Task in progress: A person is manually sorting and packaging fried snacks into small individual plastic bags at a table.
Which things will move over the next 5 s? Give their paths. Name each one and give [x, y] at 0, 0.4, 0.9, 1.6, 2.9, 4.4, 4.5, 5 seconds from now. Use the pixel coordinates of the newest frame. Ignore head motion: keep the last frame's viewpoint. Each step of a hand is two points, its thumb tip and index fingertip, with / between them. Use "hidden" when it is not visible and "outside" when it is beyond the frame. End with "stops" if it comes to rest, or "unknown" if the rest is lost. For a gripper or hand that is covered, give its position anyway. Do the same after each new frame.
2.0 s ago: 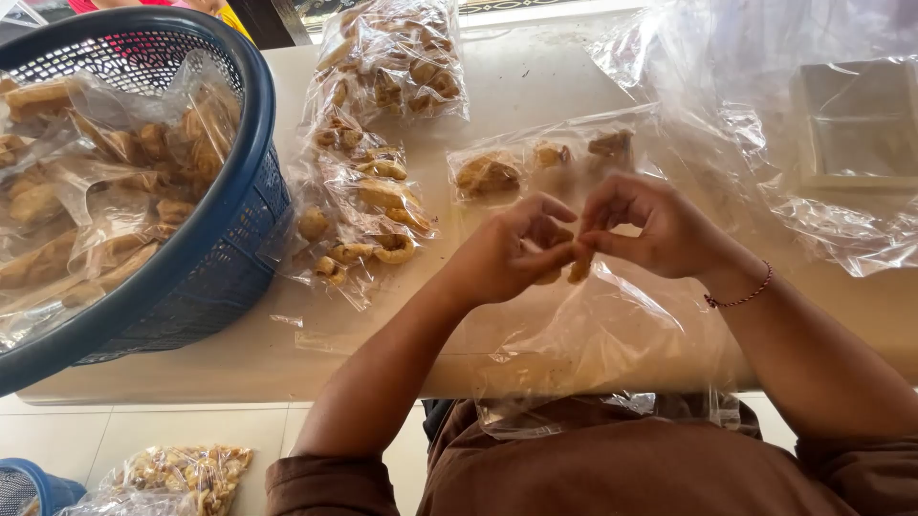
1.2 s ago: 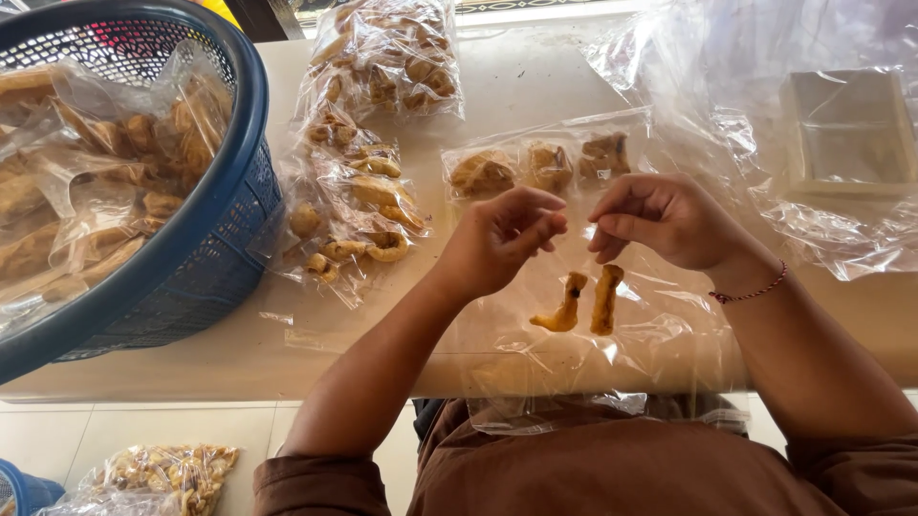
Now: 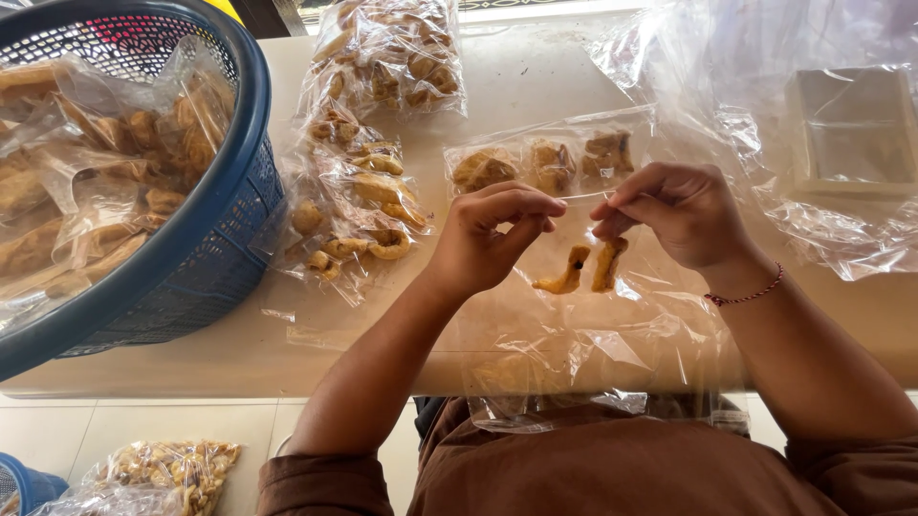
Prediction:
small clear packet with a curved and a straight snack: [584, 254] [581, 256] [583, 254] [582, 257] [577, 261] [579, 258] [578, 257] [581, 235]
left hand: [544, 206]/[561, 208] [551, 209]/[556, 193] [553, 224]/[562, 218] [561, 226]/[565, 221] [557, 233]/[560, 223] [561, 237]/[568, 233] [569, 243]/[569, 236] [547, 221]/[550, 207]
right hand: [617, 204]/[614, 200] [614, 214]/[610, 188] [617, 214]/[614, 210] [606, 224]/[611, 209] [596, 236]/[602, 227] [589, 235]/[595, 233] [583, 237]/[594, 238] [598, 246]/[583, 202]

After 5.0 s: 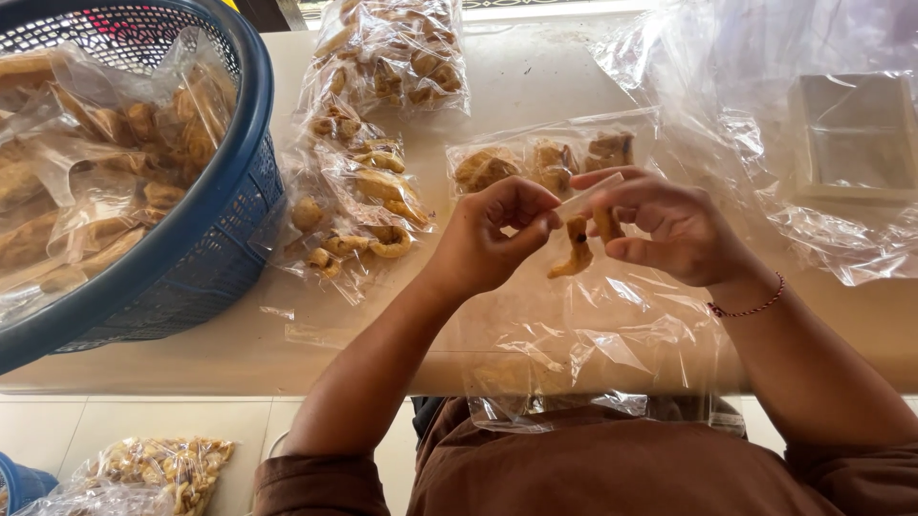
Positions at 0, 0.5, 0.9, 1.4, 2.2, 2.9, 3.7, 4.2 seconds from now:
small clear packet with a curved and a straight snack: [585, 236] [638, 213] [687, 166] [782, 252] [522, 242] [491, 212] [495, 218] [487, 232]
large clear plastic bag holding snack packets: [578, 275] [578, 275] [567, 238] [573, 232] [563, 234] [555, 219] [575, 229] [566, 239]
left hand: [551, 221]/[555, 207] [555, 238]/[562, 213] [550, 219]/[519, 170] [607, 352]/[600, 285] [612, 302]/[599, 298] [614, 312]/[604, 307] [516, 229]/[491, 200] [374, 218]/[379, 189]
right hand: [602, 247]/[589, 202] [658, 182]/[638, 167] [737, 131]/[724, 106] [865, 200]/[809, 187] [613, 260]/[617, 268] [621, 260]/[616, 242] [545, 267]/[537, 207] [561, 317]/[544, 245]

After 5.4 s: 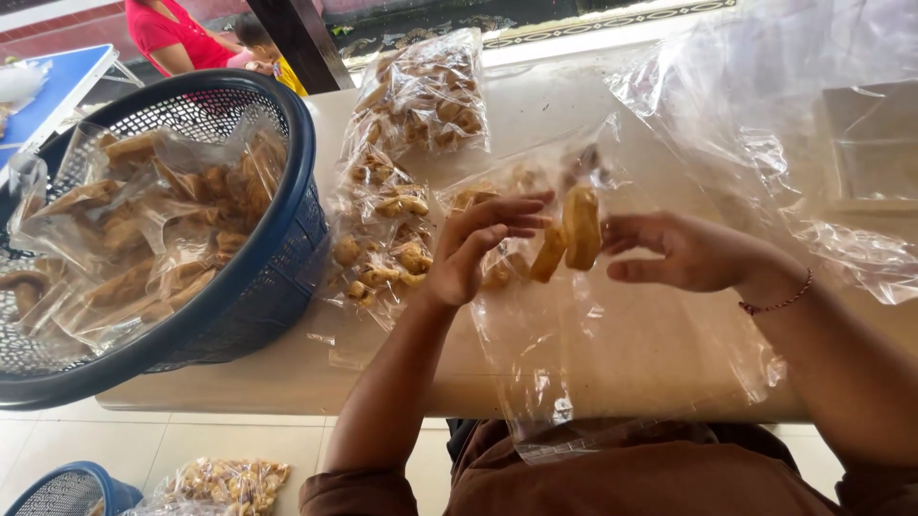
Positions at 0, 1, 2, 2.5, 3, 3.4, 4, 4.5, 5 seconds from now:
small clear packet with a thick long and a short snack: [568, 234] [582, 242] [599, 270] [577, 253] [566, 271] [578, 292] [580, 306] stops
left hand: [502, 227]/[536, 206] [570, 274]/[538, 191] [583, 284]/[567, 210] [597, 289]/[589, 229] [577, 272]/[568, 212] [565, 252]/[564, 231] [561, 241]/[570, 225] [555, 241]/[570, 225] [551, 238]/[566, 223]
right hand: [611, 277]/[572, 255] [595, 268]/[581, 219] [602, 287]/[582, 257] [597, 272]/[583, 219] [608, 252]/[602, 182] [614, 248]/[615, 253] [611, 233]/[604, 224] [611, 231]/[603, 221] [613, 239]/[599, 220]

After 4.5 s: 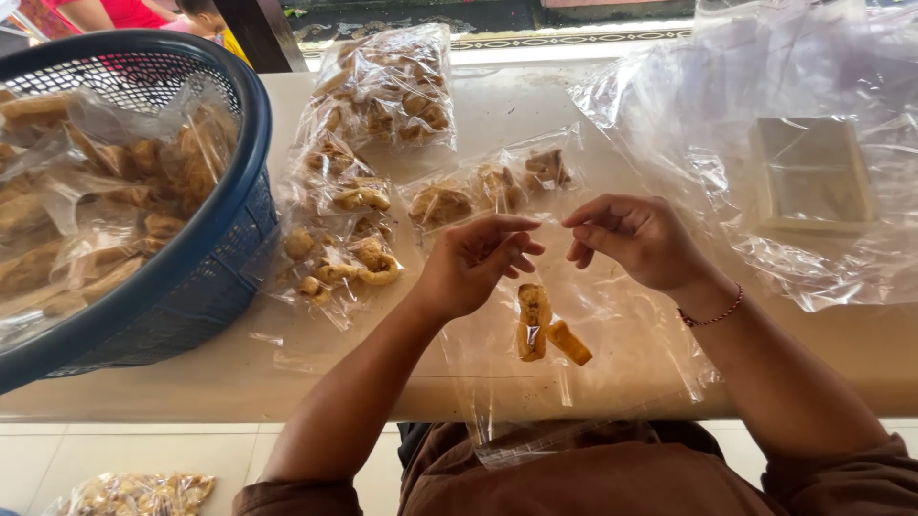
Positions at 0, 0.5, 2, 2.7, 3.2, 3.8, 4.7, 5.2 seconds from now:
left hand: [523, 240]/[538, 224] [519, 236]/[534, 223] [529, 249]/[523, 241] [527, 252]/[532, 237] [528, 242]/[534, 236] [527, 242]/[529, 233] [527, 247]/[533, 238] [533, 262]/[536, 245]
right hand: [576, 233]/[568, 223] [578, 241]/[565, 221] [577, 244]/[565, 232] [587, 236]/[577, 223] [581, 232]/[578, 221] [580, 239]/[577, 222] [577, 240]/[577, 228] [569, 248]/[572, 246]

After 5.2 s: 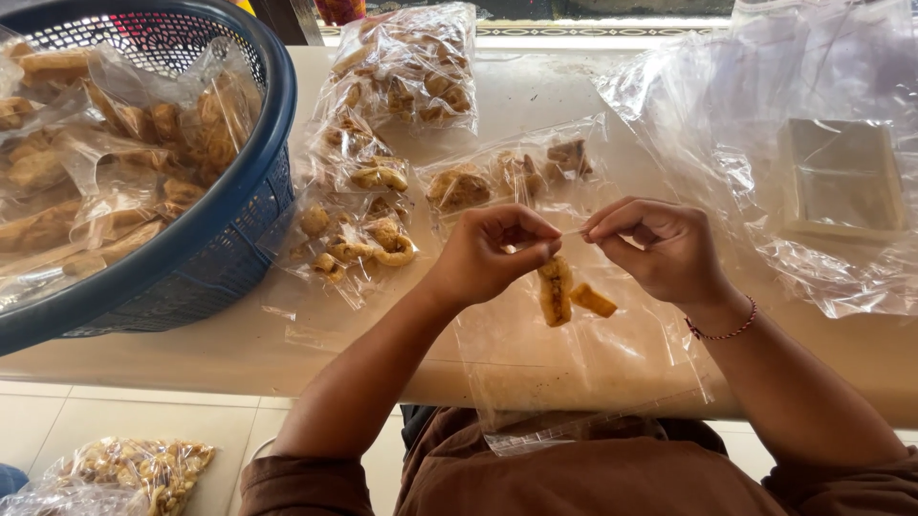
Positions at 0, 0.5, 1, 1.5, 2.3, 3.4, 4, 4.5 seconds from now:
small clear packet with a thick long and a short snack: [571, 285] [568, 292] [570, 287] [578, 291] [580, 290] [584, 275] [703, 189] [637, 464]
large clear plastic bag holding snack packets: [562, 281] [562, 281] [562, 281] [562, 281] [562, 281] [562, 281] [562, 281] [564, 257]
left hand: [554, 250]/[558, 232] [553, 242]/[559, 241] [556, 242]/[556, 238] [558, 257]/[554, 240] [558, 257]/[558, 247] [560, 250]/[539, 226] [568, 407]/[600, 349] [608, 320]/[594, 316]
right hand: [590, 238]/[594, 235] [583, 250]/[584, 232] [585, 248]/[584, 229] [579, 257]/[579, 245] [577, 250]/[575, 241] [590, 266]/[572, 232] [759, 147]/[747, 130] [643, 403]/[594, 402]

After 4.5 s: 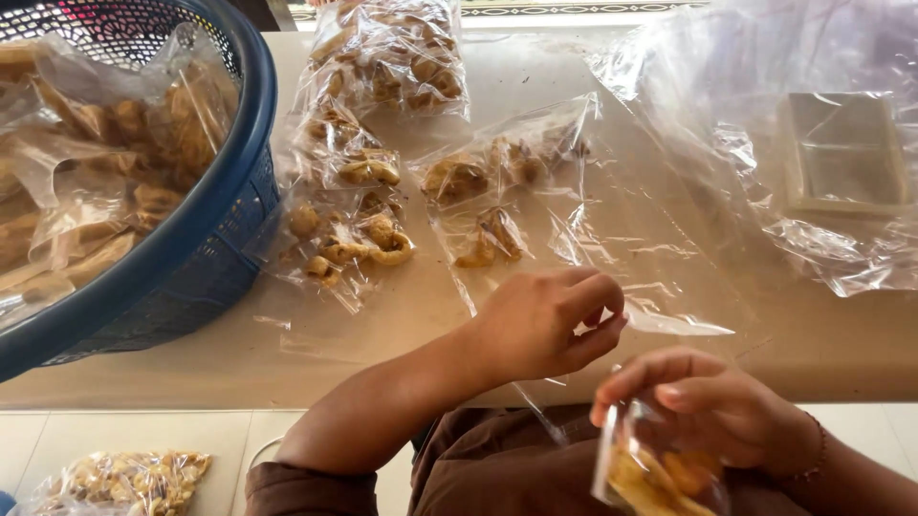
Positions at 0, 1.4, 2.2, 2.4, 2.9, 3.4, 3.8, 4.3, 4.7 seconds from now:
small clear packet with a thick long and a short snack: [660, 466] [525, 197] [539, 213] [545, 217] [539, 216] [539, 216] [539, 216] hidden hidden
small clear packet with two stubby snacks: [367, 171] [367, 171] [367, 171] [367, 171] [367, 171] [366, 165] [373, 142] [575, 244] [574, 240]
large clear plastic bag holding snack packets: [569, 251] [580, 248] [581, 250] [582, 256] stops
left hand: [620, 316]/[606, 313] [556, 209]/[514, 153] [559, 227]/[538, 169] [557, 235]/[543, 167] [528, 195]/[498, 161] [365, 187]/[358, 137] [386, 154]/[394, 123] [568, 271]/[598, 255] [545, 231]/[521, 131]
right hand: [662, 401]/[610, 401] [538, 202]/[556, 159] [563, 255]/[563, 205] [561, 339]/[557, 270] [699, 130]/[687, 121] [674, 150]/[666, 148] [674, 154]/[665, 147] [621, 244]/[600, 193] [621, 228]/[611, 222]

